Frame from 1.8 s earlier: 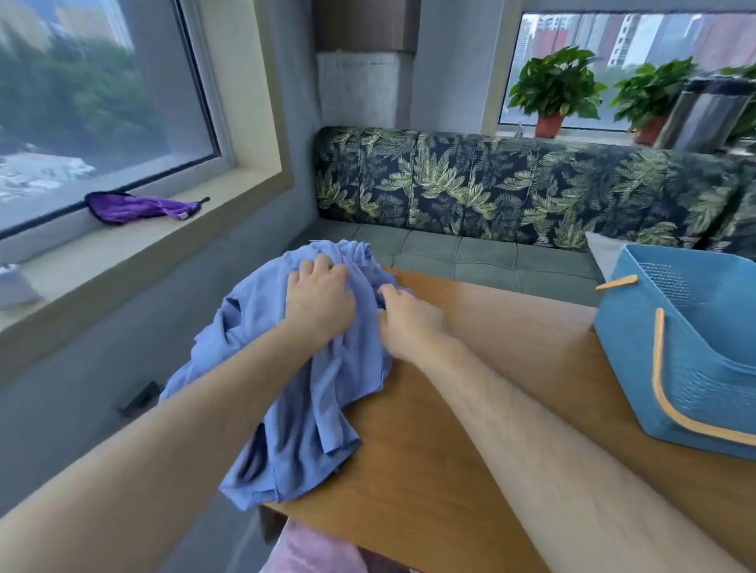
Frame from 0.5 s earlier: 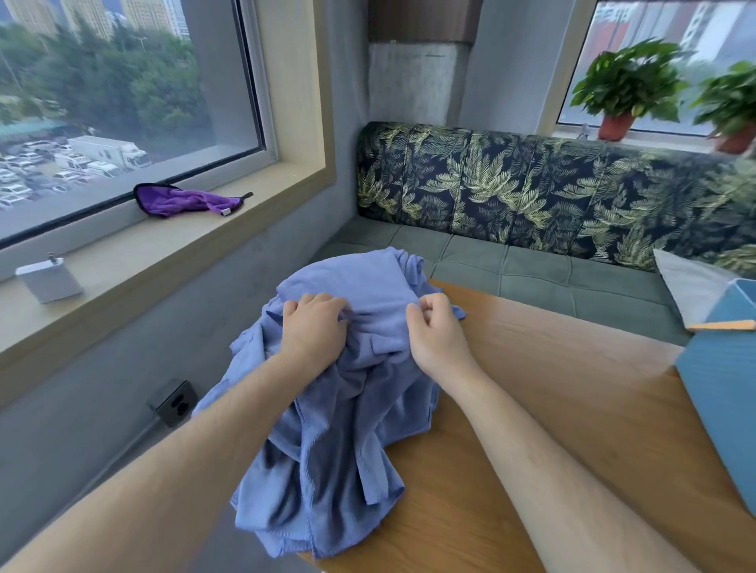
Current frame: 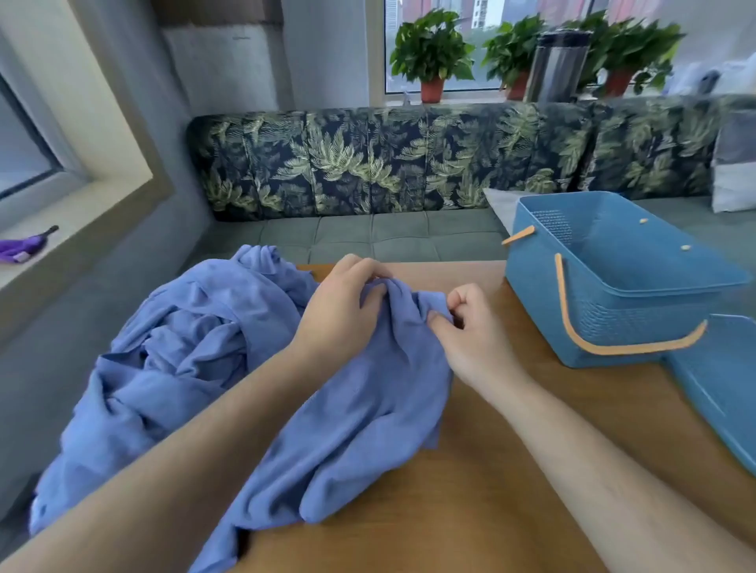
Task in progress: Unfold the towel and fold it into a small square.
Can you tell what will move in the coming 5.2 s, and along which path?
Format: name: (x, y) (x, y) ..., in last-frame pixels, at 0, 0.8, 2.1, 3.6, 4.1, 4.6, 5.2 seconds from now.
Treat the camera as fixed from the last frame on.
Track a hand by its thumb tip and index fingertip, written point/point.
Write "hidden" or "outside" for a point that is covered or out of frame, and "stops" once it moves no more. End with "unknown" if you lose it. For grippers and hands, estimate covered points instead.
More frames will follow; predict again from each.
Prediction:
blue towel: (360, 402) (432, 423) (436, 322) (433, 336) (433, 359) (434, 358) (437, 397)
left hand: (376, 284)/(389, 283) (405, 371)/(396, 380) (339, 222)/(320, 224) (352, 349)/(354, 352) (357, 402)/(361, 410) (387, 393)/(392, 376) (427, 447)/(412, 412)
right hand: (435, 317)/(450, 315) (518, 397)/(506, 403) (548, 222)/(545, 219) (519, 357)/(516, 351) (526, 408)/(515, 398) (475, 400)/(468, 382) (456, 445)/(460, 402)

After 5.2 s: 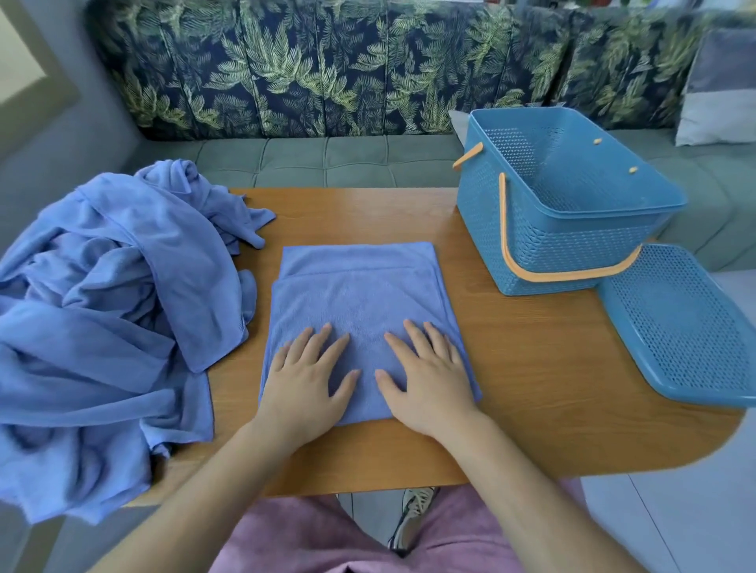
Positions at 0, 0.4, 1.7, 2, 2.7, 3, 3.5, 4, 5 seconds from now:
blue towel: (366, 325) (367, 347) (366, 357) (365, 359) (365, 367) (365, 365) (366, 365) (360, 343) (352, 296)
left hand: (351, 373)/(342, 340) (353, 347)/(349, 311) (283, 292)/(290, 287) (285, 289)/(295, 284) (292, 290)/(294, 288) (284, 286)/(290, 285) (292, 284)/(283, 289) (278, 253)/(262, 264) (254, 335)/(258, 336)
right hand: (381, 370)/(391, 329) (375, 357)/(388, 318) (436, 287)/(431, 286) (437, 280)/(436, 286) (438, 284)/(434, 285) (441, 283)/(439, 283) (437, 282)/(440, 283) (442, 260)/(448, 255) (454, 335)/(449, 329)

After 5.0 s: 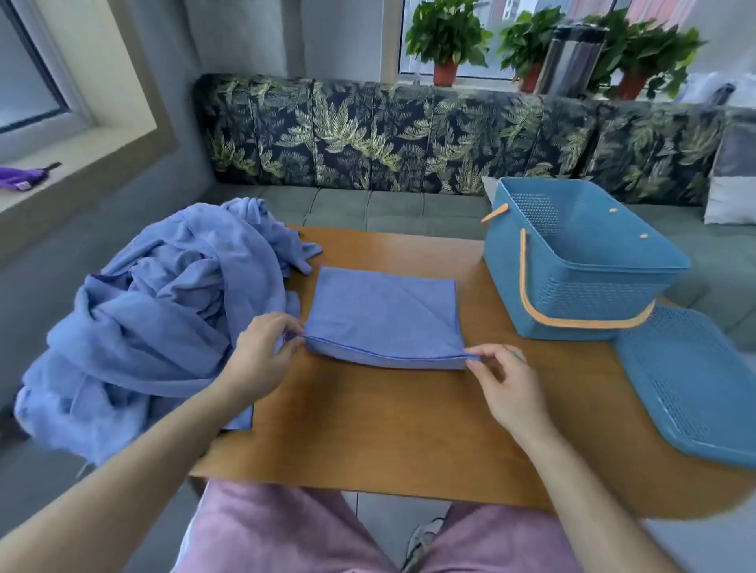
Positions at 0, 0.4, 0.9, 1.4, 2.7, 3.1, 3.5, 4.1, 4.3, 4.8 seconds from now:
blue towel: (384, 318) (389, 348) (390, 350) (394, 349) (393, 346) (395, 348) (403, 371) (401, 357) stops
left hand: (298, 342)/(302, 342) (303, 381)/(303, 380) (307, 372)/(308, 375) (322, 343)/(320, 350) (324, 344)/(324, 345) (322, 346)/(323, 350) (316, 354)/(316, 358) (336, 308)/(334, 311) (339, 306)/(334, 309) (391, 352)/(390, 327)
right hand: (471, 364)/(467, 357) (479, 400)/(478, 396) (480, 392)/(479, 392) (471, 362)/(470, 365) (454, 351)/(467, 359) (466, 375)/(473, 375) (480, 365)/(483, 364) (478, 335)/(480, 339) (477, 332)/(478, 335) (412, 349)/(419, 328)

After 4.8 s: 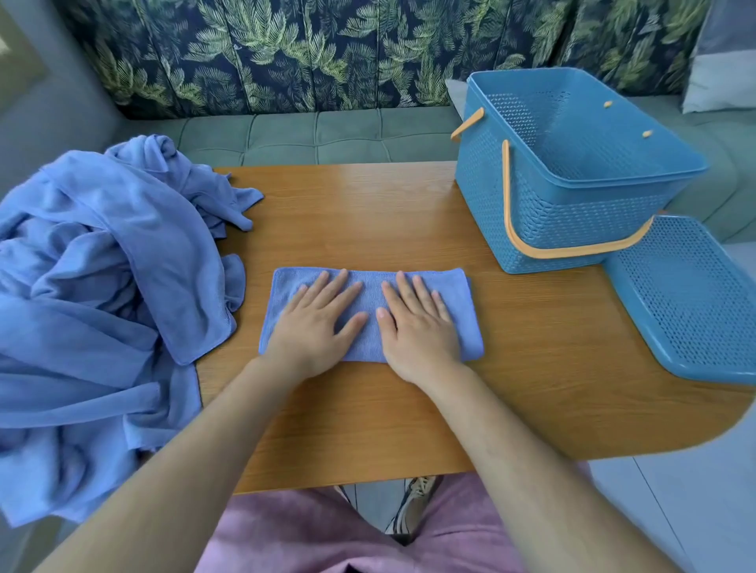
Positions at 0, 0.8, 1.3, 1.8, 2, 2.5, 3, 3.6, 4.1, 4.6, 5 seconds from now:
blue towel: (371, 313) (371, 319) (372, 333) (374, 343) (374, 348) (372, 371) (372, 373) (371, 322) (369, 322) (330, 261) (305, 211)
left hand: (361, 315)/(357, 282) (354, 315)/(358, 304) (342, 325)/(349, 313) (330, 345)/(337, 331) (318, 387)/(330, 380) (329, 501)/(330, 443) (328, 409)/(326, 410) (328, 289)/(317, 286) (369, 338)/(364, 299) (323, 285)/(320, 270) (300, 235)/(300, 225)
right hand: (385, 307)/(391, 279) (391, 330)/(385, 314) (394, 332)/(390, 312) (417, 345)/(414, 324) (427, 381)/(421, 373) (416, 489)/(413, 440) (425, 404)/(423, 396) (400, 281)/(408, 284) (386, 342)/(386, 308) (339, 274)/(344, 246) (327, 248)/(327, 232)

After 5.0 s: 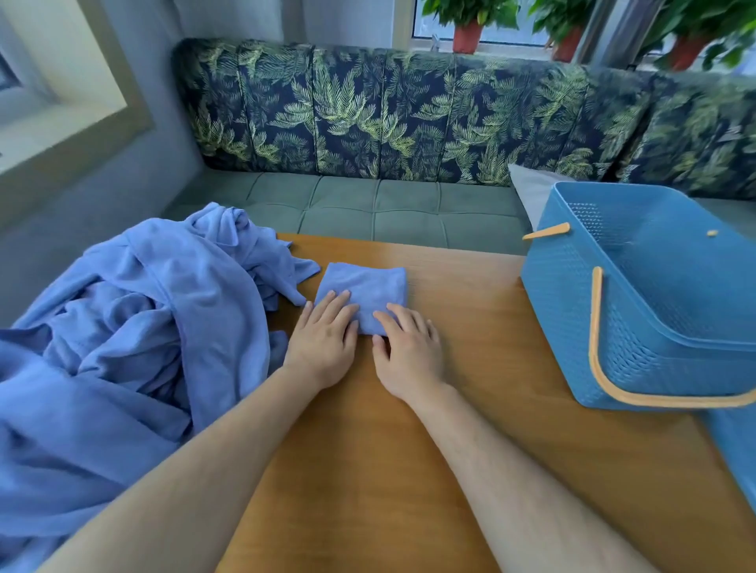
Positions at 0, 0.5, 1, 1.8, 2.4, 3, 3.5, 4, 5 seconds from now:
blue towel with logo: (210, 307) (210, 307) (219, 326) (197, 323) (240, 384) (384, 435) (382, 411) (383, 364) (448, 401)
left hand: (352, 323)/(353, 308) (337, 321)/(335, 296) (189, 323)/(187, 319) (160, 277)/(160, 297) (220, 404)/(224, 417) (386, 399)/(371, 416) (333, 354)/(321, 353) (281, 201)/(277, 171) (185, 171)/(175, 136)
right hand: (378, 340)/(380, 320) (367, 330)/(364, 305) (209, 286)/(209, 258) (194, 323)/(223, 332) (282, 390)/(289, 403) (473, 440)/(452, 432) (523, 401)/(517, 380) (585, 261)/(581, 233) outside

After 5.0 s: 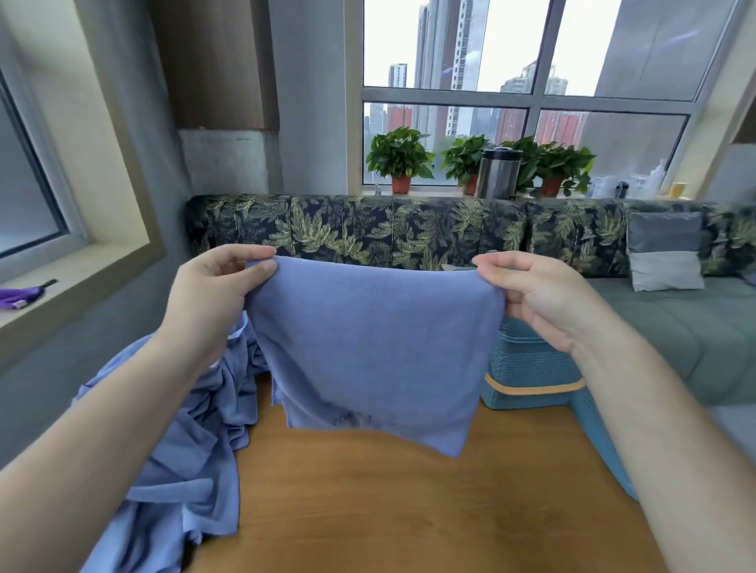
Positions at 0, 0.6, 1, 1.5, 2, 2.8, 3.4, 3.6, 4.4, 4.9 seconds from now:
blue towel with logo: (372, 348) (375, 288) (382, 383) (385, 401) (384, 403) (377, 471) (378, 496) stops
left hand: (275, 261)/(272, 252) (295, 217)/(293, 212) (326, 400)/(323, 399) (316, 451)/(320, 446) (381, 440)/(374, 413) (370, 459)/(363, 432) (322, 435)/(322, 426) (318, 433)/(316, 428) (310, 415)/(316, 411) (315, 412)/(313, 412)
right hand: (479, 272)/(472, 267) (467, 223)/(468, 216) (449, 408)/(445, 404) (460, 454)/(457, 446) (403, 437)/(412, 410) (392, 464)/(398, 434) (428, 434)/(431, 430) (431, 429)/(433, 425) (435, 410)/(440, 413) (434, 410)/(433, 409)

